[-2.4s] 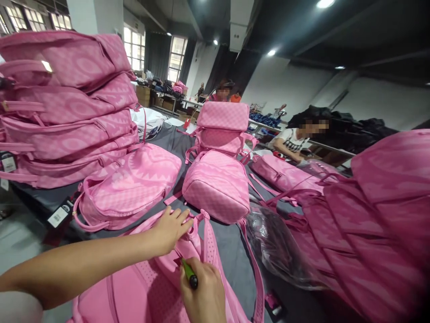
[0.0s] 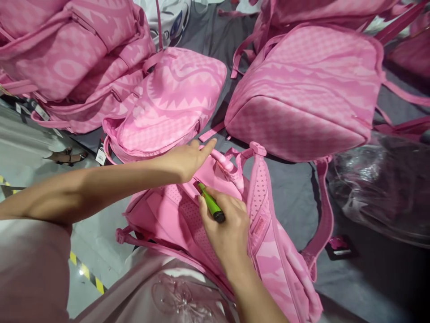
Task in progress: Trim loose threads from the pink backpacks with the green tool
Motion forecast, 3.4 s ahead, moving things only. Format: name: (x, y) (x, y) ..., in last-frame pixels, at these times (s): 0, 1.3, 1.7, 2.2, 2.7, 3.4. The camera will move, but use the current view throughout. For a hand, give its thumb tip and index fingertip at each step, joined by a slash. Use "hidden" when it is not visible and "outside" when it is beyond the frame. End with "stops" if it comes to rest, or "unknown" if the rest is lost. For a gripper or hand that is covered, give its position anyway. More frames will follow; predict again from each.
green thread-trimming tool: (212, 204) (201, 195) outside hidden hidden (261, 220)
pink patterned backpack: (215, 229) (197, 219) (201, 225) (203, 211) (196, 225) (196, 225)
black and pink card: (339, 247) (339, 247) (339, 247) hidden hidden (206, 203)
left hand: (190, 169)/(214, 139) (189, 166)/(214, 138) (189, 166)/(214, 138) (189, 166)/(216, 136) (279, 245)/(293, 184) (211, 207)/(204, 200)
right hand: (203, 195)/(203, 189) (198, 196)/(197, 192) outside unknown

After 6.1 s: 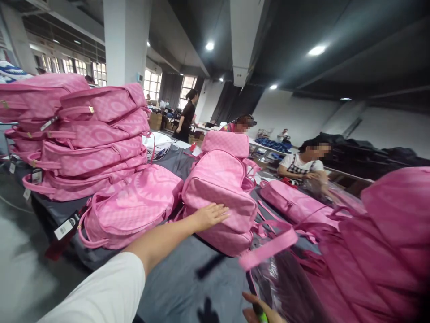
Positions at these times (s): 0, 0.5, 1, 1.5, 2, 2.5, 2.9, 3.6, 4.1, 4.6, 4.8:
green thread-trimming tool: (260, 313) outside outside outside outside outside outside (189, 290) (188, 285) (171, 241) (178, 244)
pink patterned backpack: (218, 188) (223, 201) stops
pink patterned backpack: (133, 205) (132, 205) (123, 230) (96, 299) outside outside outside (152, 293) (149, 306) (154, 295) (157, 305)
left hand: (223, 216)/(232, 214) (147, 229)/(141, 211) unknown

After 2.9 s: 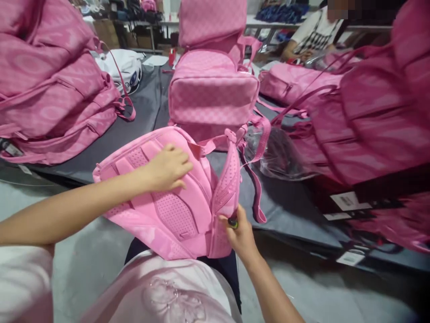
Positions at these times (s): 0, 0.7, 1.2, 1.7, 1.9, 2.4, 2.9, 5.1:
green thread-trimming tool: (233, 222) (198, 175) (197, 175) (172, 151) (177, 146) (235, 184) (225, 179) (195, 209)
pink patterned backpack: (171, 193) (164, 180) (168, 189) (167, 180) (169, 183) (169, 176) (165, 169) (161, 193)
left hand: (186, 181)/(180, 168) (190, 176)/(188, 177) (165, 151)/(156, 137) (162, 144)/(157, 131) (162, 148)/(157, 134) (197, 182)/(193, 175) (198, 176)/(193, 179) (169, 188)/(161, 192)
right hand: (222, 215)/(229, 199) (200, 175)/(193, 173) (200, 173)/(190, 174) (174, 147)/(171, 149) (173, 137)/(174, 138) (217, 179)/(220, 177) (207, 174)/(210, 175) (179, 189)/(169, 179)

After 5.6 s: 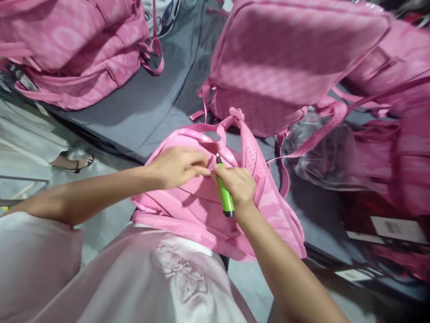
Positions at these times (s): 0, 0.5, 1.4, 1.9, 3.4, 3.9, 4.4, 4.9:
green thread-trimming tool: (224, 188) (229, 197) (232, 181) (229, 178) (224, 178) (205, 173) stops
pink patterned backpack: (212, 193) (212, 195) (208, 187) (210, 187) (208, 186) (217, 187) (218, 187) (221, 189)
left hand: (203, 173)/(203, 170) (209, 163)/(233, 130) (209, 156)/(236, 136) (213, 160)/(235, 137) (210, 157)/(235, 136) (189, 161)/(216, 126) (185, 158)/(217, 128) (186, 158)/(217, 130)
right hand: (213, 176)/(207, 168) (212, 193)/(213, 176) (221, 177)/(215, 171) (217, 175)/(212, 170) (213, 173)/(211, 168) (199, 170)/(196, 162) stops

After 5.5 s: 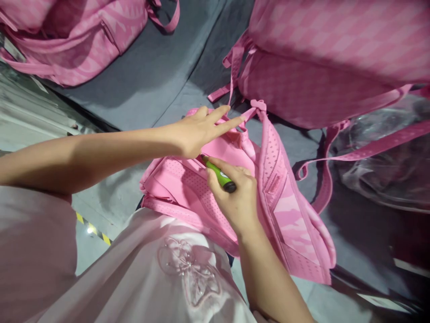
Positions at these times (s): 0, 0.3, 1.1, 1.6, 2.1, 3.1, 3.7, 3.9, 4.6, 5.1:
green thread-trimming tool: (219, 175) (216, 174) (219, 175) (220, 177) (301, 190) (375, 175) (393, 190) (403, 200) outside (335, 206)
pink patterned backpack: (235, 197) (229, 195) (221, 192) (222, 189) (215, 194) (222, 193) (225, 194) (225, 193) (273, 246) (230, 229)
black and pink card: hidden hidden hidden hidden hidden hidden hidden hidden (350, 232) (259, 177)
left hand: (199, 150)/(245, 117) (197, 148)/(245, 117) (196, 142)/(246, 116) (194, 139)/(243, 117) (200, 141)/(240, 116) (204, 140)/(237, 118) (203, 140)/(238, 117) (205, 140)/(239, 117) (310, 214)/(322, 214) (206, 188)/(212, 172)
right hand: (209, 170)/(206, 160) (208, 170)/(205, 161) (209, 169)/(208, 161) (209, 167)/(207, 161) (303, 173)/(288, 163) (369, 179)/(392, 163) (352, 179)/(361, 177) (348, 184)/(344, 181) (429, 250)/(389, 217) (268, 186)/(264, 183)

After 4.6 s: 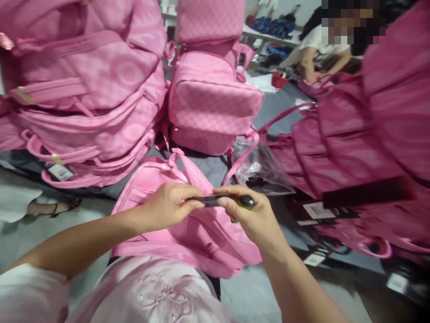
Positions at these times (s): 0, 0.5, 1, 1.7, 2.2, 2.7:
green thread-trimming tool: (243, 201) (207, 192) (167, 198) (219, 190) (232, 167) (249, 139)
pink patterned backpack: (188, 223) (175, 229) (175, 221) (175, 219) (204, 154) outside
black and pink card: (210, 200) (179, 188) (157, 194) hidden hidden hidden
left hand: (195, 198)/(201, 196) (157, 207)/(155, 193) (142, 202)/(129, 182) (138, 200)/(133, 186) unknown
right hand: (223, 195)/(221, 189) (182, 192)/(184, 191) (166, 195)/(165, 198) (187, 196)/(182, 198) unknown

